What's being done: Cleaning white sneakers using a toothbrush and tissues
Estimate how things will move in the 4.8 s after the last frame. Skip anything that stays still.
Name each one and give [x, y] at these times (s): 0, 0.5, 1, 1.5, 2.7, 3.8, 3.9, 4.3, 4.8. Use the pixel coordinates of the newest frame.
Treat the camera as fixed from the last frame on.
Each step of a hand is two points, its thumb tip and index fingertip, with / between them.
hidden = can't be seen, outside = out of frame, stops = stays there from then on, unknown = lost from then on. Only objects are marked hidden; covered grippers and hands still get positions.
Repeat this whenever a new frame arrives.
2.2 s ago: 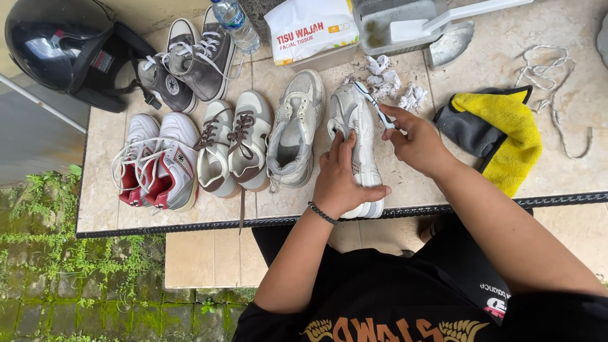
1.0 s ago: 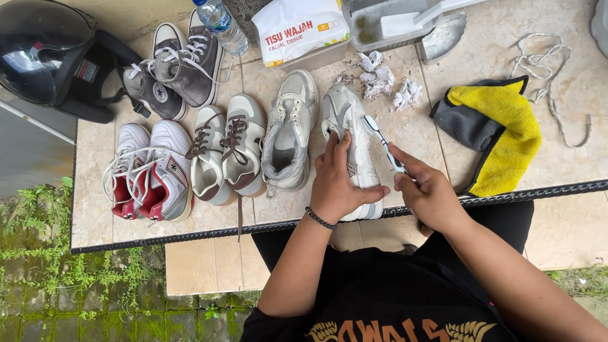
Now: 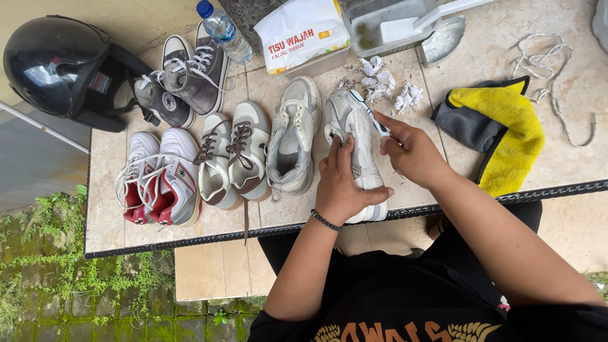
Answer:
white and blue toothbrush: [377, 125] [397, 159] [375, 115] [408, 176] [391, 160] [381, 134] [386, 146] [398, 175] [393, 156]
left hand: [390, 194]/[353, 142] [392, 194]/[352, 138] [394, 195]/[354, 140] [400, 214]/[354, 133] [392, 201]/[343, 128] [394, 202]/[343, 132] [393, 200]/[344, 132] [398, 199]/[346, 129] [399, 198]/[349, 128]
right hand: [388, 140]/[378, 118] [411, 179]/[398, 153] [387, 132]/[375, 110] [418, 199]/[411, 171] [401, 178]/[394, 155] [390, 147]/[380, 125] [395, 159]/[385, 138] [411, 195]/[399, 168] [397, 154]/[383, 133]

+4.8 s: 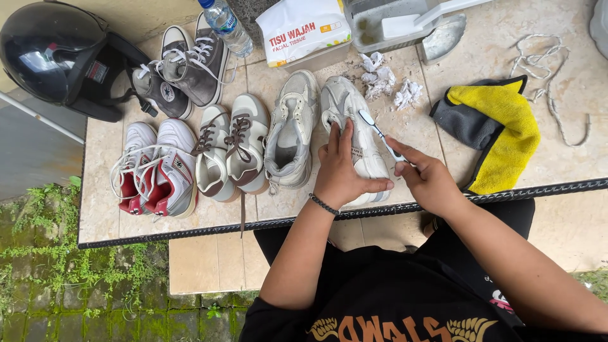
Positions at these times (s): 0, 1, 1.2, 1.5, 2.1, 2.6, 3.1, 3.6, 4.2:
white and blue toothbrush: [390, 149] [383, 124] [377, 112] [398, 160] [394, 139] [406, 177] [388, 161] [393, 168] [405, 183]
left hand: [396, 190]/[348, 120] [394, 191]/[347, 120] [395, 191]/[348, 120] [396, 191]/[348, 120] [395, 192]/[347, 120] [396, 191]/[348, 121] [395, 192]/[346, 121] [391, 203]/[341, 130] [392, 200]/[344, 129]
right hand: [395, 147]/[382, 126] [395, 139]/[382, 117] [390, 126]/[376, 105] [410, 180]/[400, 155] [407, 155]/[397, 134] [422, 199]/[408, 174] [403, 173]/[389, 150] [408, 188]/[397, 162] [419, 202]/[407, 179]

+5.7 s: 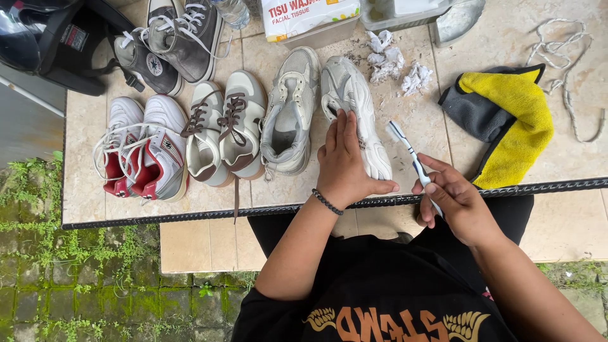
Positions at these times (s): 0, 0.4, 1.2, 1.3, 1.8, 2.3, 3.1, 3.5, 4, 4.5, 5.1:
white and blue toothbrush: [418, 165] [398, 136] [381, 77] [378, 72] [381, 65] [407, 150] [389, 117] [420, 178] [402, 158] [406, 183] [403, 159]
left hand: [398, 194]/[349, 116] [398, 192]/[353, 114] [398, 194]/[352, 116] [398, 194]/[352, 116] [398, 191]/[352, 113] [396, 192]/[354, 116] [396, 191]/[354, 115] [397, 198]/[352, 114] [388, 196]/[354, 114] [393, 189]/[355, 120] [395, 195]/[360, 144]
right hand: [429, 186]/[420, 157] [412, 157]/[402, 131] [401, 89]/[380, 71] [397, 79]/[373, 66] [399, 66]/[370, 57] [420, 172]/[406, 145] [403, 139]/[393, 113] [433, 196]/[425, 173] [415, 179]/[406, 155] [419, 205]/[410, 178] [415, 180]/[405, 153]

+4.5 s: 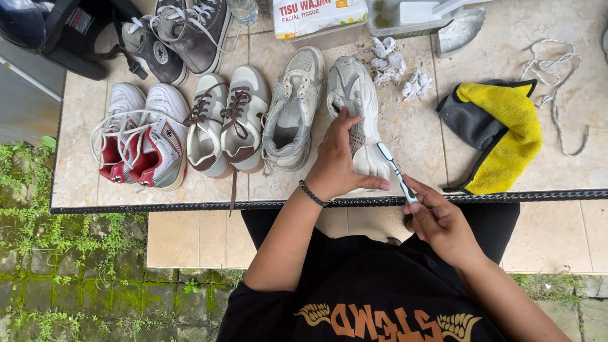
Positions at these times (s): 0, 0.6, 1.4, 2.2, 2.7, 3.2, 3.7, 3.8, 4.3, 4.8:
white and blue toothbrush: [403, 183] [401, 160] [402, 159] [397, 159] [411, 192] [411, 191] [395, 153] [401, 172] [411, 149] [421, 190]
left hand: [391, 188]/[357, 119] [392, 194]/[361, 143] [396, 196]/[365, 142] [393, 202]/[359, 124] [389, 201]/[358, 125] stops
right hand: [415, 206]/[407, 179] [412, 181]/[404, 154] [412, 180]/[404, 153] [407, 180]/[397, 152] [420, 213]/[413, 187] [422, 214]/[415, 186] [406, 173]/[399, 149] [412, 193]/[404, 168] [418, 165]/[412, 139] [431, 209]/[422, 181]

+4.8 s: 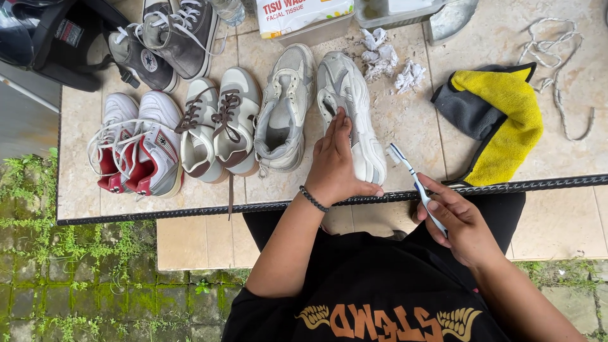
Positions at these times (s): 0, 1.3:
white and blue toothbrush: [419, 185] [406, 180]
right hand: [430, 204]/[420, 176] [416, 201]/[409, 173]

